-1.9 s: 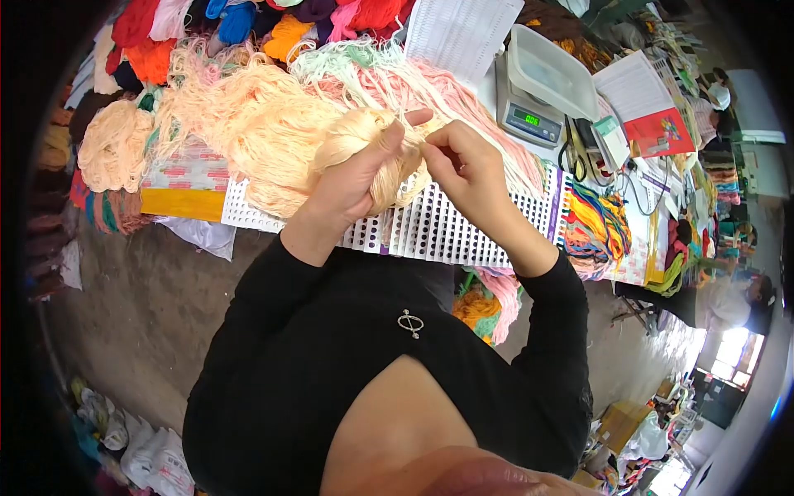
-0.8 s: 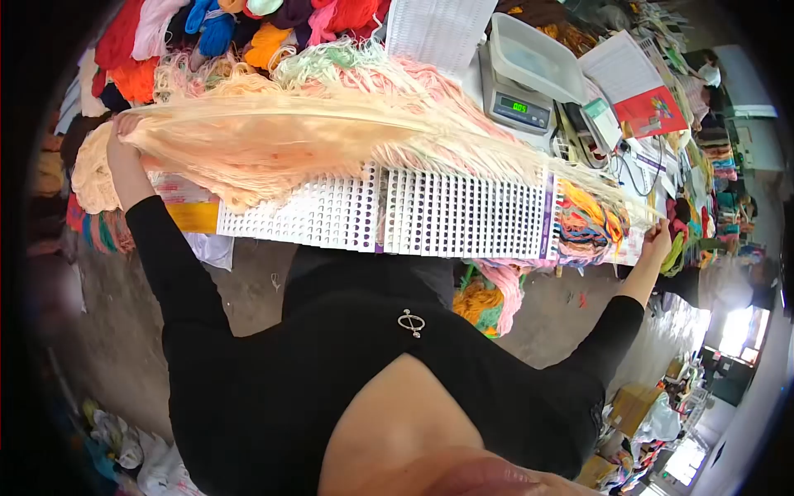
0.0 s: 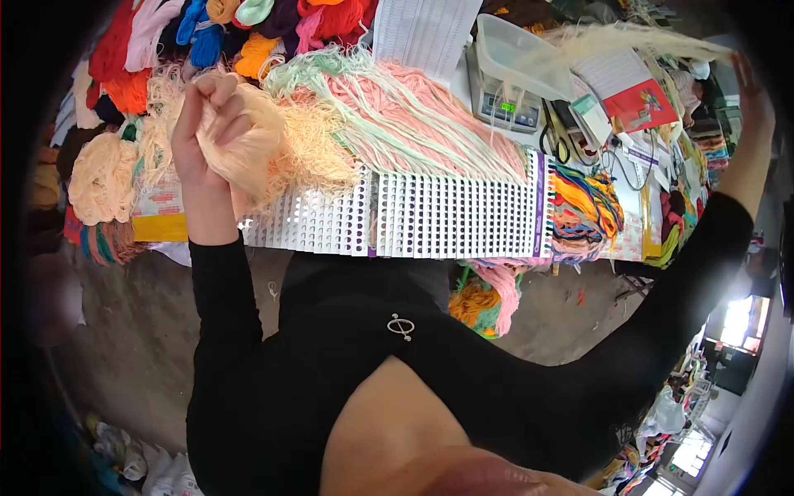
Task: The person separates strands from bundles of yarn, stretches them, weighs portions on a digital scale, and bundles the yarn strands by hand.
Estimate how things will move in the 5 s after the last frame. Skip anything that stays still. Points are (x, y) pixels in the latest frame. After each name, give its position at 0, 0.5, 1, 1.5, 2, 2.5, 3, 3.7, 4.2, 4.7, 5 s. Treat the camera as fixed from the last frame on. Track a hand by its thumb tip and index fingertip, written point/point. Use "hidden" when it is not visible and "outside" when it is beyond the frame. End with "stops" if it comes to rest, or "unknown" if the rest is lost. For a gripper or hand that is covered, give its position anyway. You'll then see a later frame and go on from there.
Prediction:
large peach yarn hank: (261, 144) (255, 141) (285, 135) (314, 153) (312, 149) (308, 149) (308, 150) (259, 166) (253, 167) (270, 163) (286, 160)
small bunch of peach yarn: (608, 40) (534, 61) (526, 69) stops
few thin peach yarn strands: hidden hidden hidden hidden (400, 151) (396, 151) (399, 148) (522, 57) (566, 32) (549, 57) hidden
left hand: (186, 89)/(204, 88) (181, 110)/(205, 108) (358, 125)/(387, 128) (375, 137)/(407, 137) (365, 127)/(400, 130) (365, 126)/(396, 129) (361, 126)/(393, 130) (178, 179)/(182, 187) (150, 173)/(169, 133) (164, 167)/(177, 161) (191, 161)/(213, 152)

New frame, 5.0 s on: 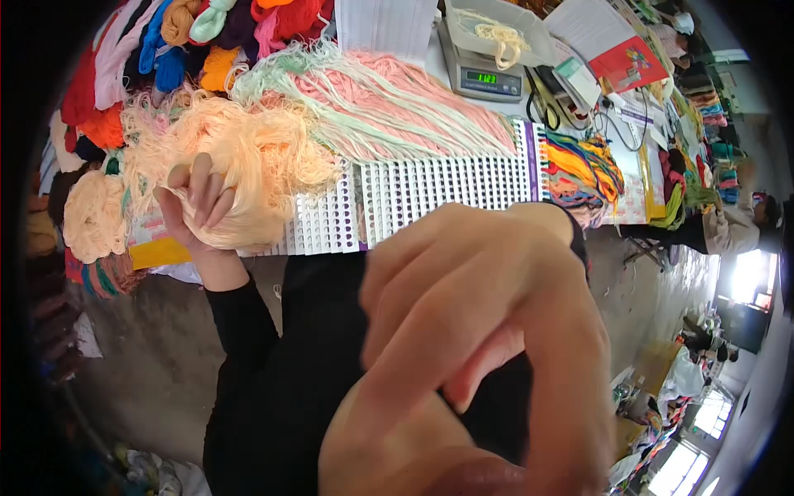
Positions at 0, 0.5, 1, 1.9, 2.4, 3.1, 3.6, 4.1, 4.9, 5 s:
large peach yarn hank: (248, 174) (258, 177) (255, 168) (253, 171) (235, 168) (251, 177) (260, 169) (259, 161) (215, 166) (220, 163)
small bunch of peach yarn: (500, 37) (500, 37) (500, 37) (500, 37) (501, 38) (331, 155) hidden hidden hidden hidden
small bunch of peach yarn: hidden hidden hidden hidden hidden hidden hidden (345, 123) (512, 126) (521, 129)
left hand: (157, 194)/(174, 183) (168, 192)/(183, 184) (168, 194)/(183, 193) (170, 183)/(191, 203) (195, 155)/(234, 149) (263, 128)/(335, 101) (315, 119)/(366, 107) (297, 109)/(352, 99) (97, 151)/(99, 162) (94, 150)/(97, 155)
right hand: (402, 391)/(340, 367) (297, 337)/(267, 324) (308, 487)/(265, 473) (470, 85)/(466, 77) (476, 70)/(479, 76) (354, 170)/(358, 185) (353, 155)/(351, 142) (385, 123)/(380, 129) (649, 168)/(644, 168) (655, 181)/(650, 183)

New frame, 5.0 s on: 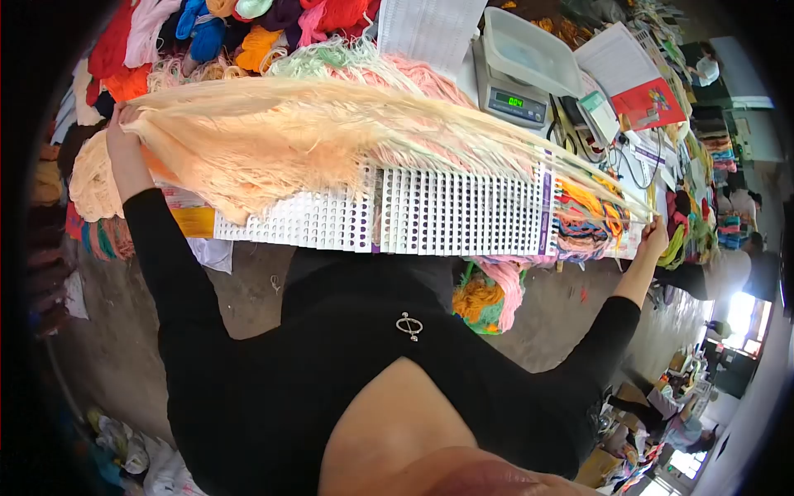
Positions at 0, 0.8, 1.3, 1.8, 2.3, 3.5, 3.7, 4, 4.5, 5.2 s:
large peach yarn hank: (242, 144) (264, 135) (263, 135) (274, 128) (313, 149) (319, 153) (319, 153) (321, 151) (306, 142) (310, 142)
small bunch of peach yarn: (540, 155) (618, 38) (548, 52) (538, 60) (538, 60) (538, 60) (538, 60) (538, 60) (538, 60) (466, 125)
left hand: (117, 106)/(119, 112) (192, 84)/(231, 60) (196, 98)/(219, 112) (334, 109)/(374, 122) (391, 129)/(423, 127) (393, 122)/(428, 125) (388, 120)/(420, 122) (387, 117)/(419, 121) (382, 138)/(395, 156) (303, 88)/(352, 82)

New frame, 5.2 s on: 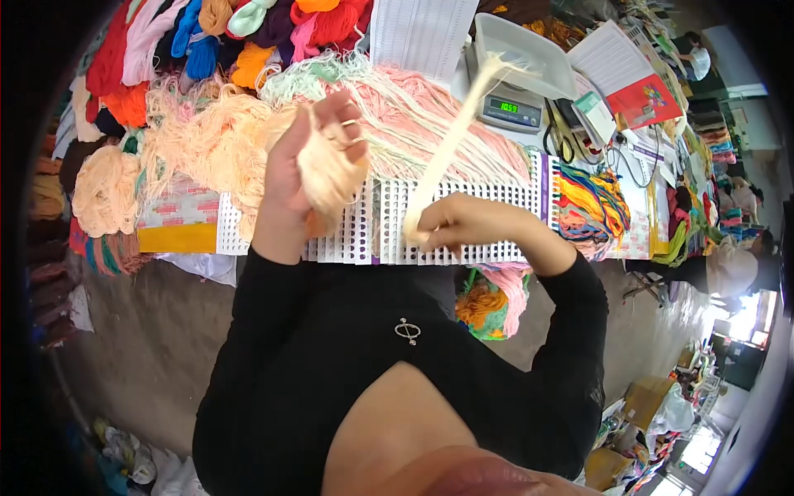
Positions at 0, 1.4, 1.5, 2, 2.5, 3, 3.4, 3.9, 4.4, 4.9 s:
large peach yarn hank: (304, 161) (343, 166) (346, 164) (342, 164) (320, 171) (262, 146) (272, 152) (290, 164) (285, 166) (286, 149)
small bunch of peach yarn: (454, 139) (492, 151) (495, 152) (496, 149) hidden hidden hidden hidden hidden hidden
small bunch of peach yarn: hidden hidden hidden hidden (457, 160) (532, 166) (582, 207) (571, 25) (535, 59) (531, 70)
left hand: (294, 109)/(341, 100) (403, 151)/(427, 137) (408, 152)/(429, 137) (406, 161)/(406, 133) (308, 146)/(325, 140) (102, 147)/(110, 129) (131, 112)/(154, 76) (240, 125)/(251, 130) (226, 133)/(263, 112) (357, 138)/(386, 140)
right hand: (427, 247)/(432, 246) (416, 190)/(417, 180) (414, 193)/(415, 181) (420, 191)/(428, 179) (489, 153)/(473, 157) (656, 205)/(656, 203) (672, 174)/(662, 172) unknown

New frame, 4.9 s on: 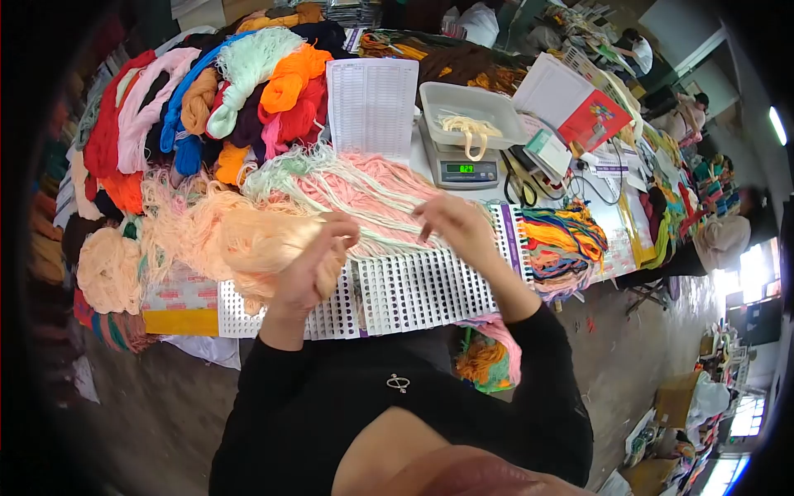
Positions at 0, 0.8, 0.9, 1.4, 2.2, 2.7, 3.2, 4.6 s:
large peach yarn hank: (267, 246) (290, 251) (290, 251) (290, 253) (290, 250) (284, 256) (266, 247) (274, 261)
small bunch of peach yarn: (470, 129) (470, 129) (470, 129) (470, 129) (470, 129) (469, 133) (439, 164) hidden
left hand: (321, 230)/(346, 228) (350, 240)/(376, 237) (352, 236)/(376, 230) (336, 227)/(365, 224) (330, 224)/(361, 220) (271, 233)/(322, 213) (244, 213)/(276, 199) (340, 241)/(372, 223)
right hand: (427, 218)/(418, 215) (384, 255)/(386, 257) (384, 257)/(386, 258) (400, 240)/(395, 249) (398, 236)/(394, 246) (470, 162)/(475, 154) (399, 233)/(401, 234) (352, 268)/(352, 256)

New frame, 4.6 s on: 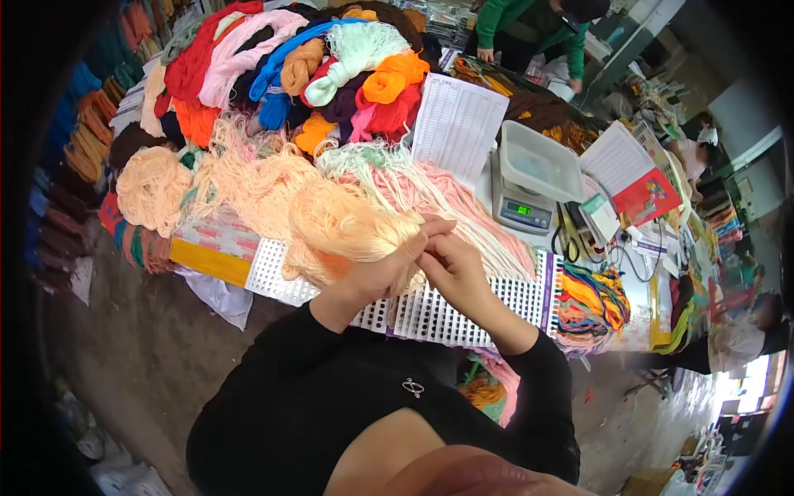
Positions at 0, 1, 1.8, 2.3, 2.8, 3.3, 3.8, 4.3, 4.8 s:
large peach yarn hank: (347, 229) (346, 232) (288, 210) (348, 217) (338, 210) (339, 211) (359, 212) (363, 224) (368, 227)
small bunch of peach yarn: hidden (450, 244) (557, 300) (591, 171) (624, 127) (560, 149) (548, 173) (567, 179) (567, 179)
left hand: (419, 230)/(447, 226) (355, 211)/(368, 223) (166, 149)/(176, 139) (293, 155)/(312, 157) (283, 166)/(302, 173) (280, 172)/(306, 171) (310, 192)/(342, 213) (433, 242)/(447, 247) (434, 250)/(452, 253)
right hand: (417, 259)/(420, 250) (494, 246)/(485, 255) (657, 305)/(649, 310) (720, 122)/(707, 121) (712, 37)/(699, 39) (626, 80)/(619, 87) (539, 206)/(544, 208) (454, 275)/(449, 264) (436, 272)/(435, 267)

